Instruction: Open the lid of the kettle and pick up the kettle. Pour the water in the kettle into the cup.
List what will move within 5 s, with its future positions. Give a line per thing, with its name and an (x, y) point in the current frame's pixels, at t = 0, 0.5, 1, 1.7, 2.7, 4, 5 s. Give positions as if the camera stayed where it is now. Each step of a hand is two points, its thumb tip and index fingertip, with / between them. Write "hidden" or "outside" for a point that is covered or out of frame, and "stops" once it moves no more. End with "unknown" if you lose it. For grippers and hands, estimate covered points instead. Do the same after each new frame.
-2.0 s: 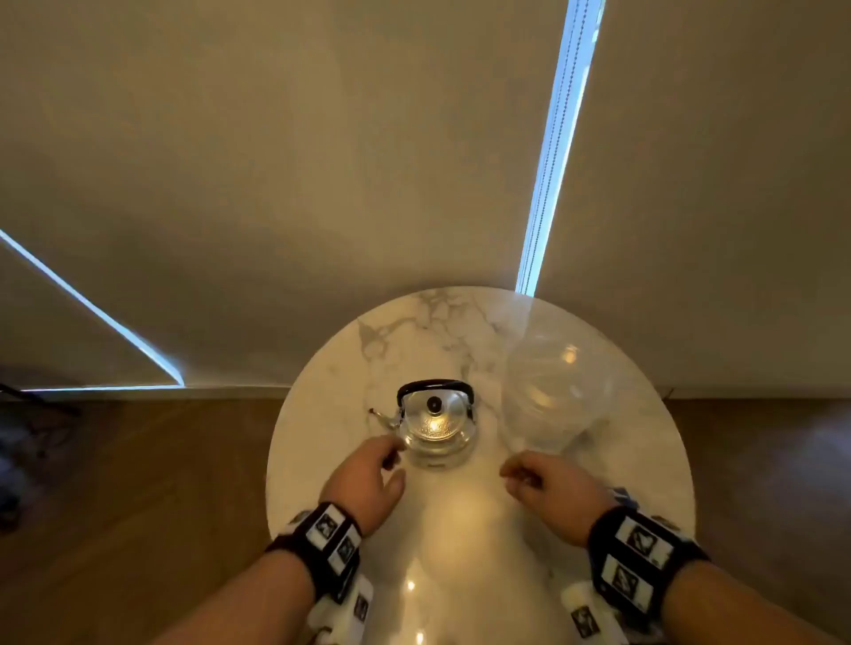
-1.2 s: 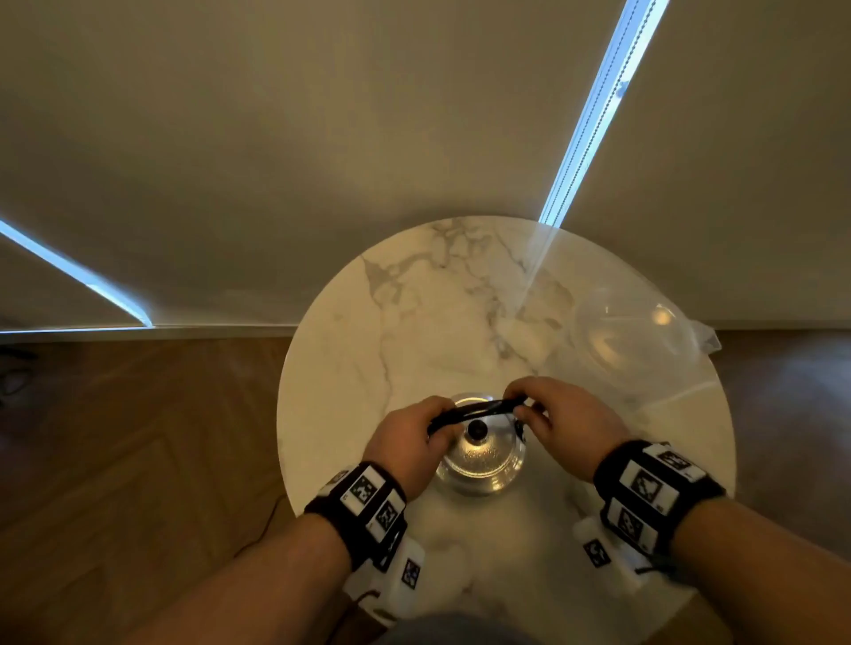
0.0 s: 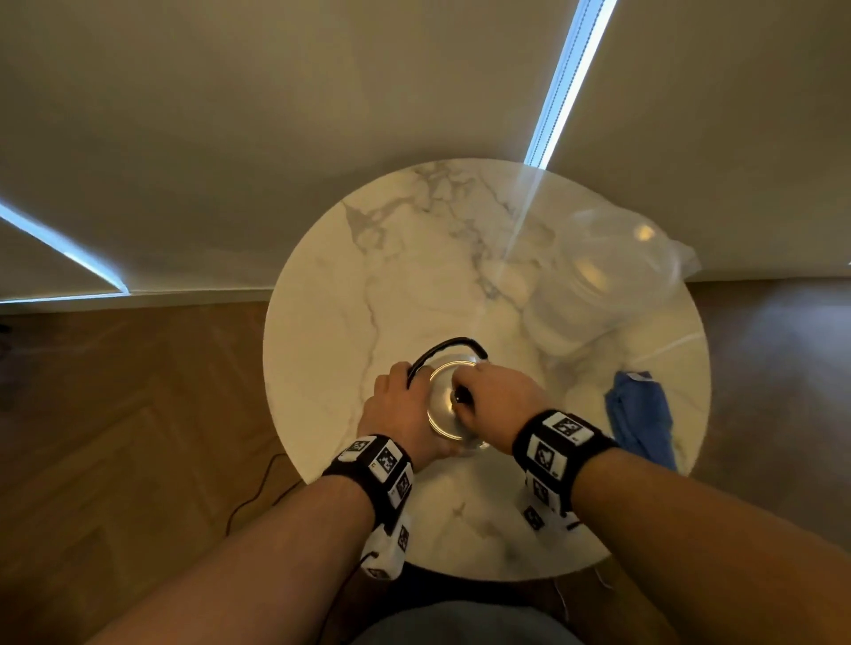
steel kettle with black handle: (456, 399) (463, 398) (464, 403) (479, 399) (460, 405) stops
steel kettle lid with black knob: (460, 398) (550, 417) (541, 434) stops
translucent plastic pitcher: (605, 279) (605, 279) (605, 279) (597, 279) (603, 313) (589, 490) (589, 473)
left hand: (479, 452)/(437, 375) (481, 447)/(435, 378) (478, 448)/(431, 375) (549, 417)/(513, 361) (602, 388)/(571, 352) (512, 448)/(526, 445) (502, 435)/(506, 433)
right hand: (458, 395)/(464, 394) (549, 417)/(555, 415) (540, 435)/(546, 420) (660, 234)/(661, 229) (680, 311)/(663, 358) (642, 477)/(642, 504) (610, 423)/(630, 473)

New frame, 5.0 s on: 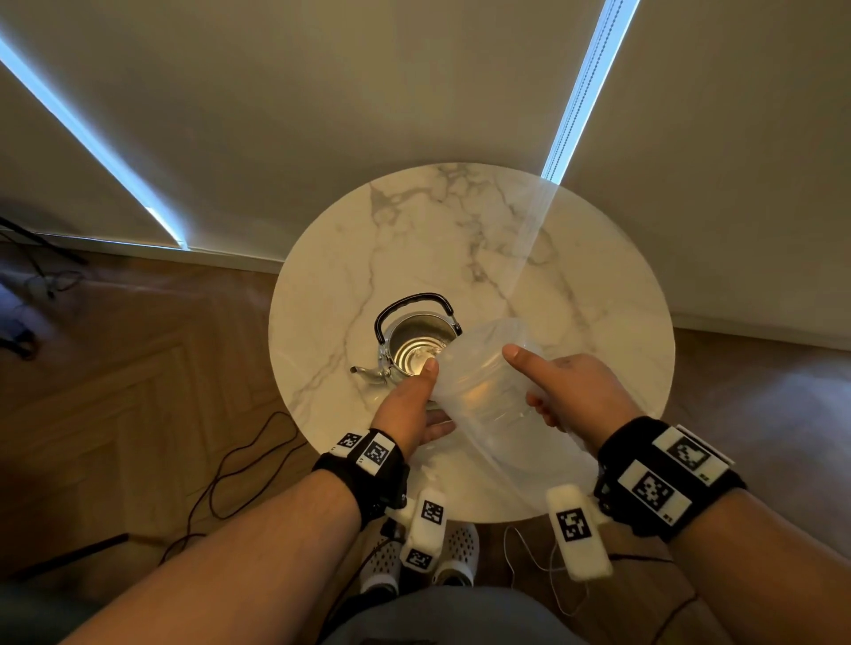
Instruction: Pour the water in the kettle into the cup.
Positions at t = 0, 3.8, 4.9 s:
translucent plastic pitcher: (508, 412) (516, 345) (516, 337)
left hand: (434, 358)/(445, 367) (290, 544)/(294, 542) unknown
right hand: (510, 344)/(525, 395) (487, 292)/(537, 324) (485, 285)/(537, 313)

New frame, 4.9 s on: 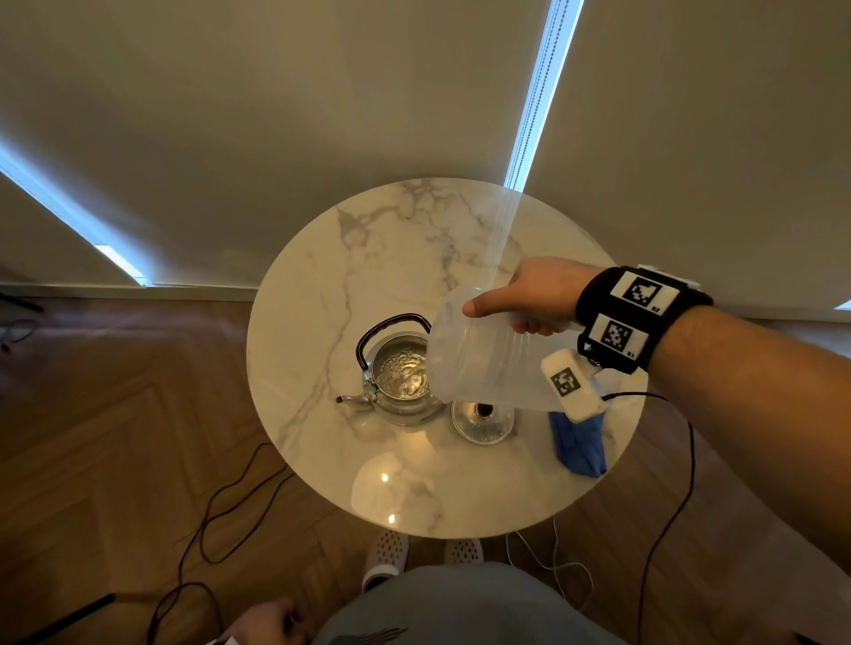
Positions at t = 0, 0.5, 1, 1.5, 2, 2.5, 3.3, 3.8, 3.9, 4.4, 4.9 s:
translucent plastic pitcher: (497, 351) (498, 347) (497, 348) (494, 347) (494, 345) (495, 346) (495, 354) (496, 354) (497, 354) (498, 360) (500, 374)
right hand: (462, 307)/(516, 328) (461, 302)/(514, 325) (460, 302)/(512, 325) (457, 303)/(509, 325) (456, 301)/(509, 324) (458, 301)/(509, 323) (456, 306)/(508, 330) (458, 307)/(507, 331) (459, 307)/(508, 332) (463, 312)/(510, 335) (503, 326)/(538, 359)

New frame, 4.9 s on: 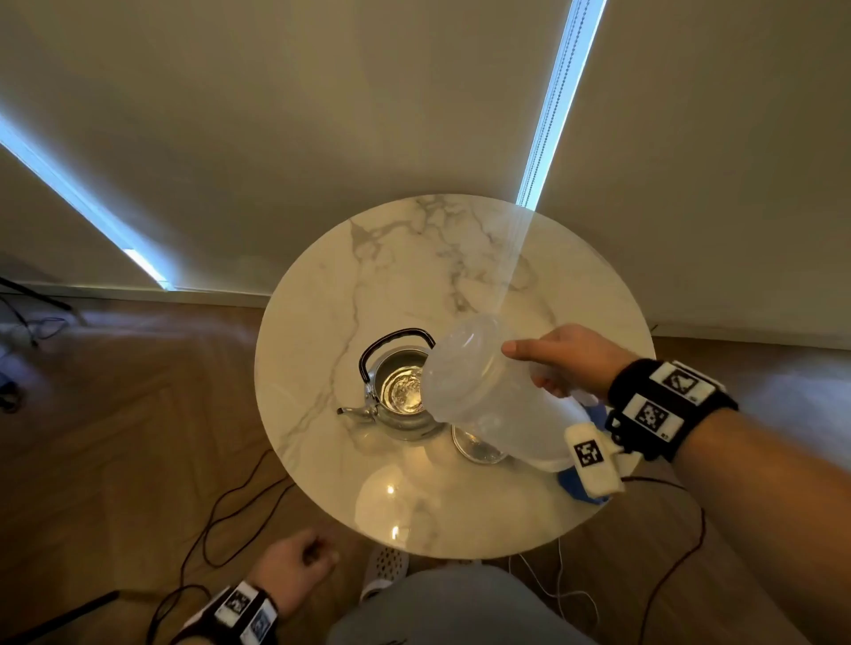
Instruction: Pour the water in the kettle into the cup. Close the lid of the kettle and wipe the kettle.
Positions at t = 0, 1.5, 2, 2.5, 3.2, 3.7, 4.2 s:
steel kettle lid with black knob: (480, 436) (480, 436) (480, 436) (480, 425) (406, 380) stops
translucent plastic pitcher: (499, 394) (535, 291) (542, 291) stops
left hand: (341, 557)/(330, 557) (529, 275)/(503, 251) (471, 367)/(468, 354) (377, 467)/(382, 450) (383, 402)/(382, 351) (384, 402)/(385, 360) (385, 413)/(388, 381)
right hand: (501, 346)/(536, 381) (564, 310)/(560, 314) (528, 395)/(529, 382) (482, 422)/(480, 415) (403, 374)/(399, 369) (401, 379)/(398, 372) (521, 420)/(521, 417)

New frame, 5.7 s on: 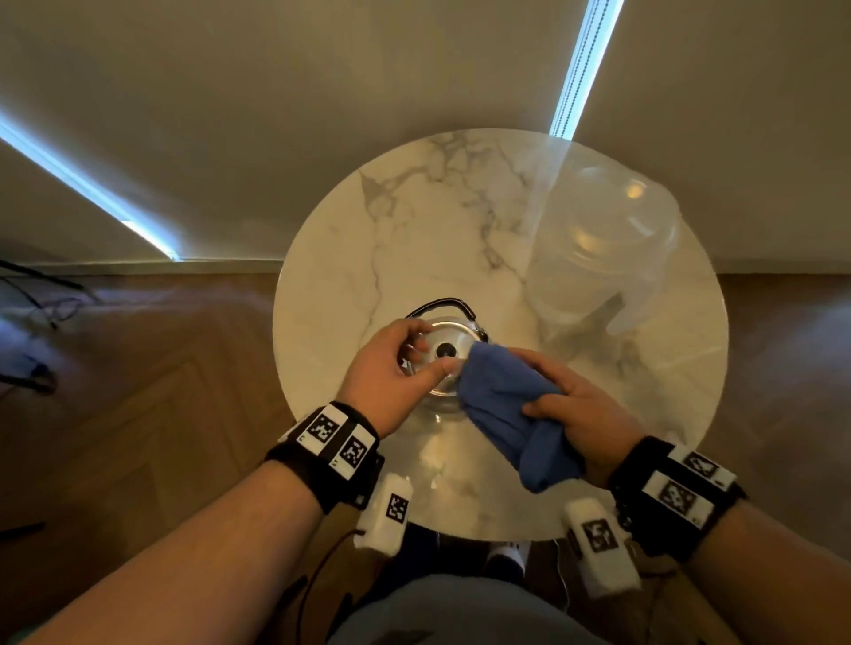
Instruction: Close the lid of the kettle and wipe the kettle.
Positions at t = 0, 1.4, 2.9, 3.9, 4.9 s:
blue cloth: (516, 412) (440, 329) (455, 387) (485, 363) (487, 417)
left hand: (452, 365)/(435, 333) (417, 377)/(416, 344) (416, 386)/(416, 342) (419, 389)/(416, 346) (433, 384)/(432, 327)
right hand: (523, 407)/(500, 359) (446, 353)/(424, 341) (469, 451)/(439, 403) (485, 406)/(471, 328) (486, 425)/(490, 373)

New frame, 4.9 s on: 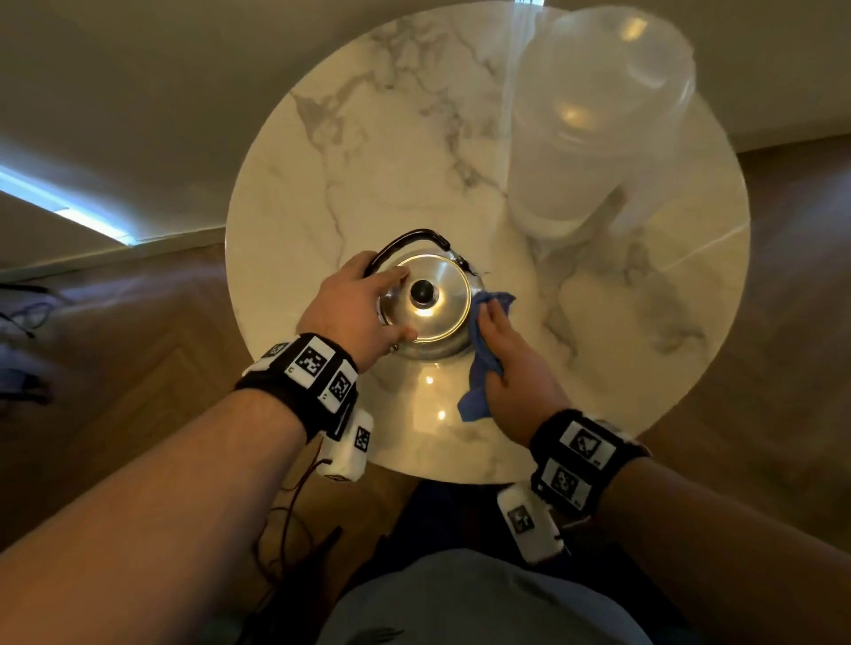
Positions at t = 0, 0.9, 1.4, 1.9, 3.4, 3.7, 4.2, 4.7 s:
blue cloth: (484, 356) (422, 382) (485, 320) (479, 309) (556, 334) (588, 325) (563, 340) (458, 306)
left hand: (415, 332)/(404, 266) (413, 333)/(400, 272) (416, 335)/(404, 275) (415, 334)/(402, 273) (424, 279)/(424, 257) (407, 280)/(426, 274) (404, 294)/(432, 300) (422, 298)/(405, 239)
right hand: (483, 366)/(480, 307) (416, 375)/(418, 352) (489, 289)/(478, 277) (483, 299)/(478, 261) (566, 307)/(528, 285) (595, 297)/(555, 275) (568, 308)/(538, 288) (475, 330)/(436, 296)

